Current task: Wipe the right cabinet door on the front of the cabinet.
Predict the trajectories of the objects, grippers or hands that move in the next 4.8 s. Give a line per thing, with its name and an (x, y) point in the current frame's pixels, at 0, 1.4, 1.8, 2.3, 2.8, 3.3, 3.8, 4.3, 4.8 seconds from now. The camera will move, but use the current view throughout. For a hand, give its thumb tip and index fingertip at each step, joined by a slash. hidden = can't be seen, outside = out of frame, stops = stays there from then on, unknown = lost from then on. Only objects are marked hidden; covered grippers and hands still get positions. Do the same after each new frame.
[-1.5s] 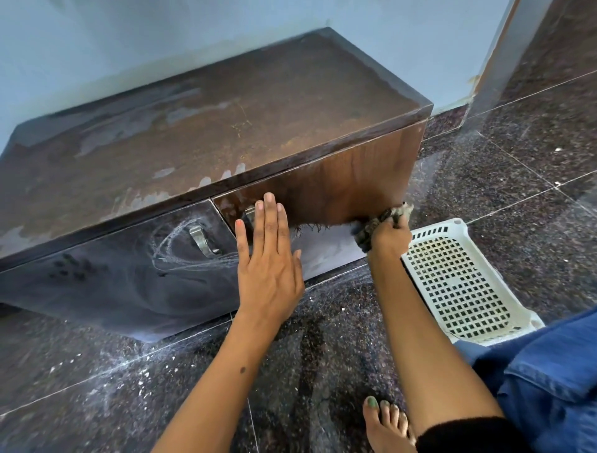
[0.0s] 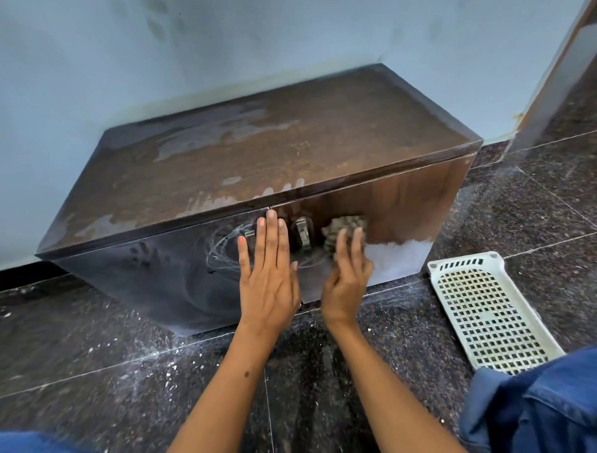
dark green checked cloth: (343, 232) (319, 257) (329, 224) (320, 252) (292, 263) (300, 276) (275, 257) (290, 211) (275, 234)
left hand: (289, 259)/(275, 218) (287, 259)/(274, 220) (286, 259)/(274, 220) (279, 259)/(262, 221) (261, 256)/(241, 218) (265, 264)/(248, 225) (247, 251)/(224, 215) (228, 257)/(205, 224) (238, 249)/(213, 214)
right hand: (343, 260)/(347, 225) (306, 272)/(326, 249) (327, 260)/(322, 223) (307, 286)/(320, 248) (282, 270)/(303, 256) (299, 282)/(308, 266) (267, 262)/(275, 245) (288, 258)/(296, 212) (277, 270)/(287, 228)

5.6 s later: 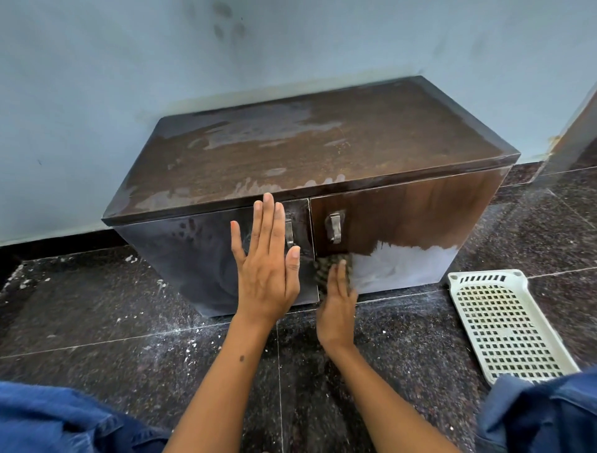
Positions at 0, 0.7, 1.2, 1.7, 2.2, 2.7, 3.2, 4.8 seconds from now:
dark green checked cloth: (331, 269) (349, 271) (358, 286) (356, 285) (365, 275) (385, 266) (373, 258) (325, 268)
left hand: (293, 241)/(275, 203) (312, 253)/(304, 217) (317, 266)/(322, 298) (340, 277)/(345, 269) (355, 288)/(351, 262) (341, 259)/(348, 222) (321, 256)/(325, 213) (308, 245)/(317, 207)
right hand: (329, 293)/(336, 260) (360, 264)/(355, 263) (369, 281)/(349, 276) (361, 279)/(354, 274) (361, 273)/(358, 270) (389, 260)/(398, 255) (382, 252)/(382, 250) (318, 266)/(316, 266)

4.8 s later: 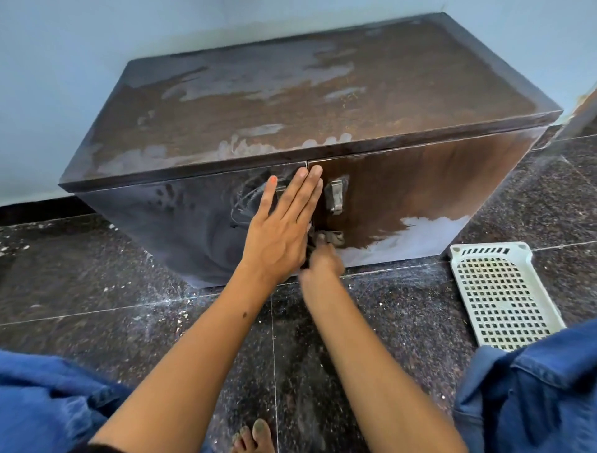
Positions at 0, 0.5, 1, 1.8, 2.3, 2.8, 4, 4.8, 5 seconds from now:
dark green checked cloth: (323, 241) (325, 232) (328, 223) (330, 253) (332, 254) (334, 256) (384, 221) (407, 245) (404, 217)
left hand: (305, 217)/(316, 173) (305, 220)/(314, 175) (314, 221)/(314, 176) (316, 224)/(316, 178) (317, 223)/(314, 176) (320, 224)/(316, 177) (337, 224)/(333, 178) (341, 227)/(337, 180) (342, 226)/(335, 179)

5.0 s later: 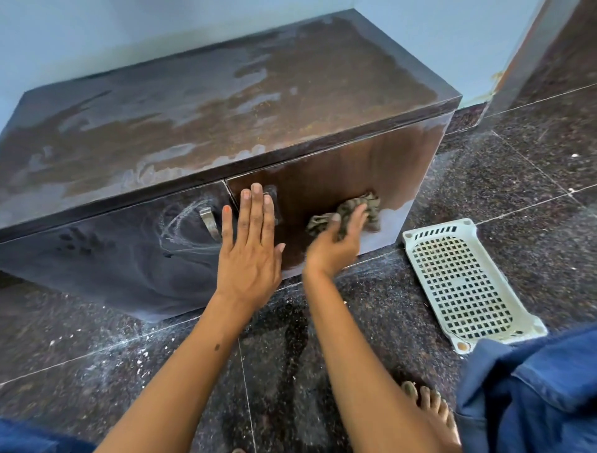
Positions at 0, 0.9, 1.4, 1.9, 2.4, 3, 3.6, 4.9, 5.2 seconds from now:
dark green checked cloth: (345, 216) (386, 226) (393, 218) (416, 149) (389, 152) (405, 148) (388, 188) (361, 246) (368, 219)
right hand: (339, 218)/(361, 209) (391, 227)/(404, 221) (392, 220)/(410, 210) (405, 169)/(430, 143) (379, 172)/(402, 142) (395, 164)/(422, 132) (379, 195)/(406, 183) (364, 243)/(375, 238) (365, 220)/(390, 212)

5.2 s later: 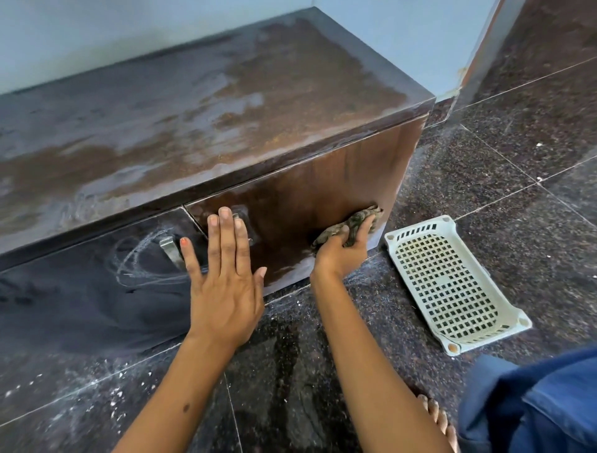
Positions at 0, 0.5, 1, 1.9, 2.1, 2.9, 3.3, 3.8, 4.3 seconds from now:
dark green checked cloth: (348, 227) (304, 254) (308, 249) (353, 259) (359, 245) (365, 250) (336, 264) (321, 265) (297, 271)
right hand: (346, 229)/(370, 219) (307, 254)/(325, 247) (305, 252)/(330, 244) (352, 259)/(360, 250) (358, 251)/(380, 235) (370, 255)/(384, 235) (336, 267)/(342, 261) (319, 268)/(331, 261) (293, 275)/(314, 265)

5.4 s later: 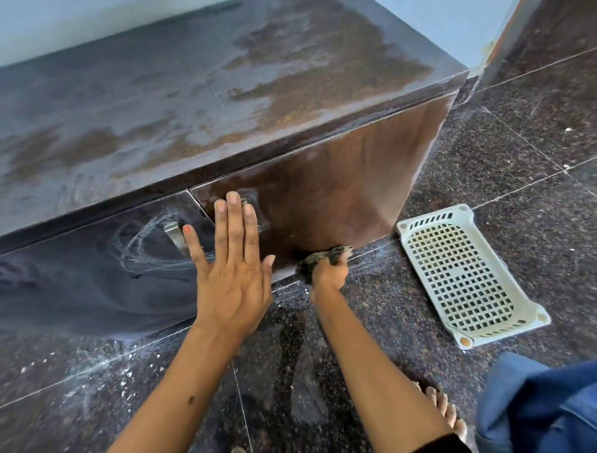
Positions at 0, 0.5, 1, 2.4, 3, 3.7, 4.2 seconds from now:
dark green checked cloth: (323, 260) (309, 268) (273, 282) (314, 243) (292, 167) (348, 148) (389, 210)
left hand: (269, 248)/(241, 200) (259, 250)/(243, 201) (254, 250)/(242, 201) (239, 261)/(226, 209) (254, 257)/(232, 209) (268, 242)/(243, 195) (271, 241)/(242, 193)
right hand: (323, 262)/(334, 255) (309, 270)/(313, 259) (268, 281)/(264, 276) (324, 240)/(326, 234) (311, 202)/(287, 169) (341, 194)/(364, 135) (385, 217)/(409, 191)

